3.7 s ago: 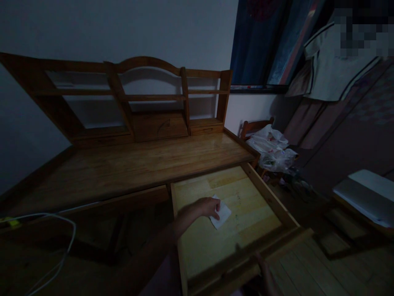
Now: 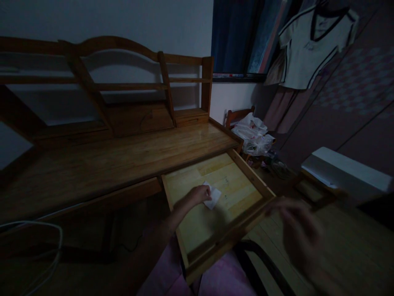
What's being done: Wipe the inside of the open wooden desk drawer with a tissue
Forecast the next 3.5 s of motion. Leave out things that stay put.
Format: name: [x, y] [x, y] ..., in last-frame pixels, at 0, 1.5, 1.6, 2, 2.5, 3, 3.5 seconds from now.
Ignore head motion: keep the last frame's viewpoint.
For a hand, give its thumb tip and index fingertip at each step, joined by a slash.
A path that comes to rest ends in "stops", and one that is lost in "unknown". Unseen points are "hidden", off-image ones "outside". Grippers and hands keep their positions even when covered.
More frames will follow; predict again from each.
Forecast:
white tissue: [212, 197] hidden [219, 167] [244, 178] [229, 163] [228, 160] [238, 167]

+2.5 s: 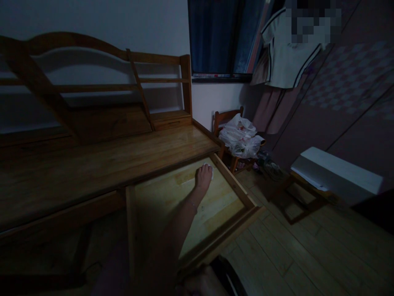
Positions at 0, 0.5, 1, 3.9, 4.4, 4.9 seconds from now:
white tissue: [208, 169] [209, 166] [218, 173] hidden [154, 194] [202, 216]
left hand: [208, 172]/[209, 169] [209, 172]/[211, 166] [220, 180]/[224, 177] unknown

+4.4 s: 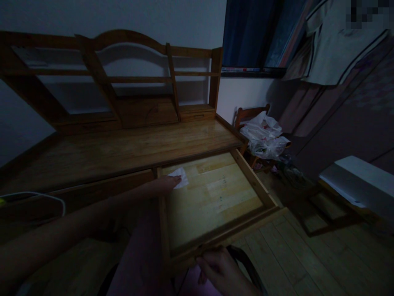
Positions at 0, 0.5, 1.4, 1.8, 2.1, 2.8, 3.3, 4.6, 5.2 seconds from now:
white tissue: [179, 178] [222, 204] [236, 204] [213, 175] [227, 179] [191, 174] [186, 201] [236, 208] [195, 163]
left hand: [172, 185]/[182, 180] [213, 220]/[226, 212] [235, 220]/[242, 210] [215, 184]/[219, 179] [229, 191]/[230, 178] [189, 183]/[196, 175] [184, 215]/[190, 200] [230, 220]/[242, 212] [194, 169]/[198, 160]

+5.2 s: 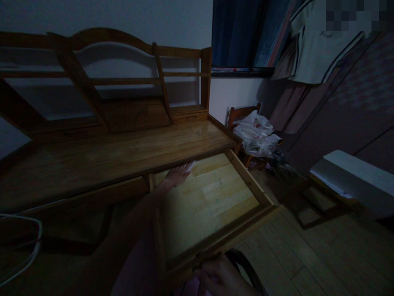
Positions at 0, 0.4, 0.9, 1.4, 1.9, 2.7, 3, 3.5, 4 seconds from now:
white tissue: [189, 166] [201, 167] [231, 183] [244, 206] [237, 187] [184, 171] [188, 183] [164, 185] [165, 211]
left hand: [189, 172]/[192, 163] [201, 176]/[204, 165] [231, 196]/[235, 182] [240, 222]/[248, 210] [234, 194]/[240, 188] [181, 177]/[184, 166] [186, 197]/[192, 182] [163, 192]/[160, 197] [165, 207]/[165, 207]

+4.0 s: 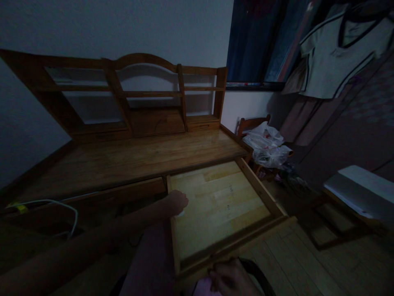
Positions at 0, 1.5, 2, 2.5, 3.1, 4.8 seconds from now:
white tissue: [180, 211] [175, 182] hidden hidden hidden [177, 206]
left hand: [181, 207]/[180, 207] [175, 191]/[173, 191] [178, 195]/[173, 197] [183, 234]/[179, 243] [186, 249]/[184, 263] [172, 205]/[175, 202]

